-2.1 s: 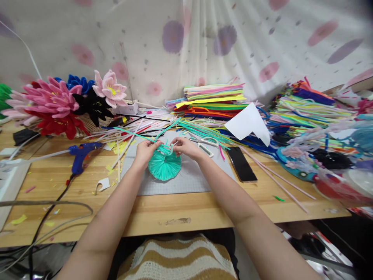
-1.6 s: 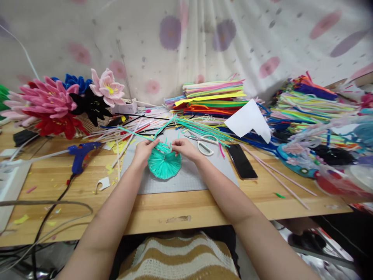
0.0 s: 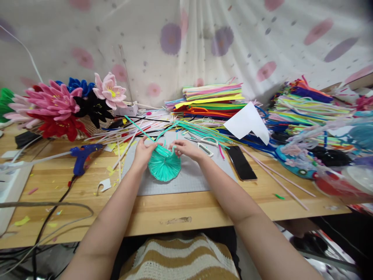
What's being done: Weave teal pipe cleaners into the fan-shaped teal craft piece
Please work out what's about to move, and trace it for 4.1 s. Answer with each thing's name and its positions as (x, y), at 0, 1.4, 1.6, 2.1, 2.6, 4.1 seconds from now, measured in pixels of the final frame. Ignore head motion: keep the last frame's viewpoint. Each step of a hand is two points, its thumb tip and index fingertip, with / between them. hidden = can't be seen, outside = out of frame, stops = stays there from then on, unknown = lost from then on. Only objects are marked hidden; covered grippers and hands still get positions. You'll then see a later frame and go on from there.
teal fan-shaped woven craft piece: (164, 164) (167, 166) (168, 166) (169, 166) (167, 166) (170, 169)
long teal pipe cleaner: (148, 136) (160, 139) (160, 135) (161, 135) (159, 137) (169, 140)
left hand: (159, 142)/(150, 135) (163, 144)/(160, 142) (161, 144)/(158, 142) (161, 144)/(160, 142) (160, 144)/(153, 139) (163, 147)/(160, 139)
right hand: (171, 147)/(171, 149) (167, 145)/(167, 147) (166, 149)/(167, 151) (167, 149)/(168, 151) (170, 146)/(169, 149) (160, 140)/(162, 142)

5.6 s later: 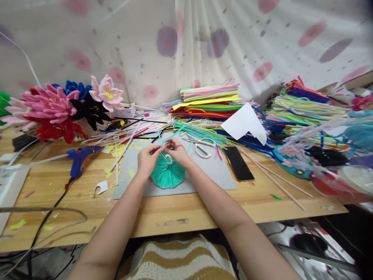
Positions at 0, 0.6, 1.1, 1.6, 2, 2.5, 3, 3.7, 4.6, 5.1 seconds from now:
teal fan-shaped woven craft piece: (167, 170) (164, 169) (163, 169) (164, 173) (161, 168) (162, 168) (162, 166) stops
long teal pipe cleaner: (167, 141) (157, 142) (154, 137) (166, 142) (152, 137) (153, 138) (153, 137) (152, 135) (151, 135) (156, 136)
left hand: (163, 149)/(162, 147) (156, 146)/(156, 146) (155, 145)/(153, 146) (160, 148)/(160, 149) (156, 146)/(153, 147) (158, 146)/(155, 148) (154, 144)/(152, 144) (156, 143)/(152, 145) (156, 141)/(153, 142) (159, 147)/(156, 143)
right hand: (163, 150)/(164, 144) (168, 149)/(168, 150) (174, 149)/(171, 150) (171, 146)/(171, 150) (170, 145)/(167, 142) (168, 151)/(168, 149) (164, 149)/(168, 149) (166, 148)/(168, 146) (163, 146)/(165, 146) (166, 142)/(169, 141)

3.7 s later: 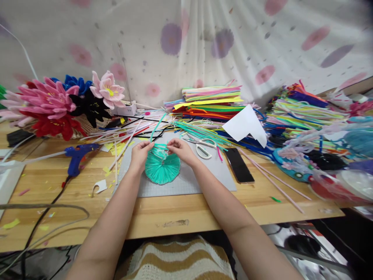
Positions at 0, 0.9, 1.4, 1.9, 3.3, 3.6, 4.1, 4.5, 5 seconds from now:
left hand: (156, 143)/(152, 144) (157, 140)/(154, 141) (159, 146)/(157, 142) (158, 144)/(156, 142) (158, 140)/(155, 137) (162, 142)/(159, 140) (157, 144)/(155, 141) stops
right hand: (166, 147)/(168, 146) (164, 145)/(166, 146) (167, 142)/(170, 141) (162, 141)/(164, 142) (169, 140)/(167, 142) (166, 141)/(167, 140) (169, 144)/(166, 141) stops

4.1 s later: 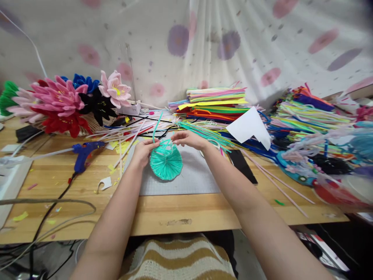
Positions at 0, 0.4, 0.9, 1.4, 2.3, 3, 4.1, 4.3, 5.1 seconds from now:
long teal pipe cleaner: (155, 131) (158, 131) (157, 132) (155, 131) (159, 133) (162, 133) (163, 132) (159, 129) (165, 129)
right hand: (174, 144)/(170, 141) (173, 145)/(171, 143) (172, 144)/(173, 142) (168, 147)/(167, 147) (158, 148)/(160, 150) (157, 146)/(157, 146) (158, 145)/(157, 146) (158, 145)/(157, 144) (164, 144)/(164, 144)

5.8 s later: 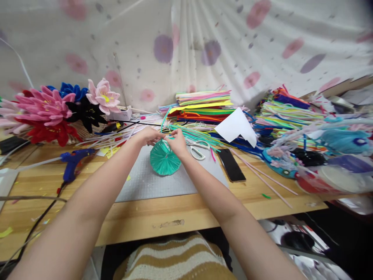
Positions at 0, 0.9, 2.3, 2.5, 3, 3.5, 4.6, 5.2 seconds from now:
teal fan-shaped woven craft piece: (166, 158) (165, 161) (167, 164) (167, 164) (168, 165) (174, 163) (166, 162) (166, 163)
long teal pipe cleaner: (164, 122) (159, 123) (154, 132) (157, 128) (163, 127) (165, 128) (154, 128) (160, 130)
left hand: (168, 138)/(162, 136) (161, 145)/(159, 142) (156, 148)/(156, 135) (158, 147)/(155, 134) (159, 145)/(161, 133) (164, 145)/(160, 133) (156, 145)/(152, 134) (162, 144)/(157, 140)
right hand: (164, 137)/(170, 133) (161, 144)/(161, 143) (161, 148)/(160, 149) (160, 146)/(160, 146) (163, 145)/(164, 143) (167, 147)/(166, 143) (158, 146)/(158, 144) (158, 145)/(164, 144)

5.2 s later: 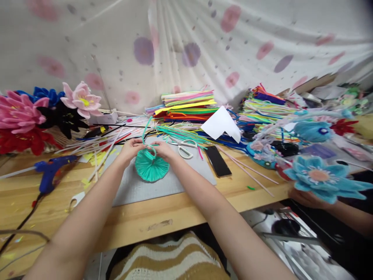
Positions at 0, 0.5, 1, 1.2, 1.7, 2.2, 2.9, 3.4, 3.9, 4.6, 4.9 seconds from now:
long teal pipe cleaner: (145, 131) (133, 138) (124, 144) stops
light blue pipe cleaner flower with stem: (319, 177) (319, 177) (301, 178) (267, 165) (149, 145) (125, 141) (133, 133) (157, 124) (175, 110) (141, 112) (221, 98)
left hand: (148, 146)/(143, 142) (142, 150)/(136, 147) unknown
right hand: (144, 147)/(151, 146) (254, 151)/(248, 150) (263, 159)/(260, 155) (233, 151)/(228, 148) (153, 159)/(152, 161) (158, 152)/(157, 155) (162, 155)/(162, 161) (177, 149)/(177, 155) (195, 140)/(193, 148) (186, 133)/(184, 141) (227, 125)/(221, 132)

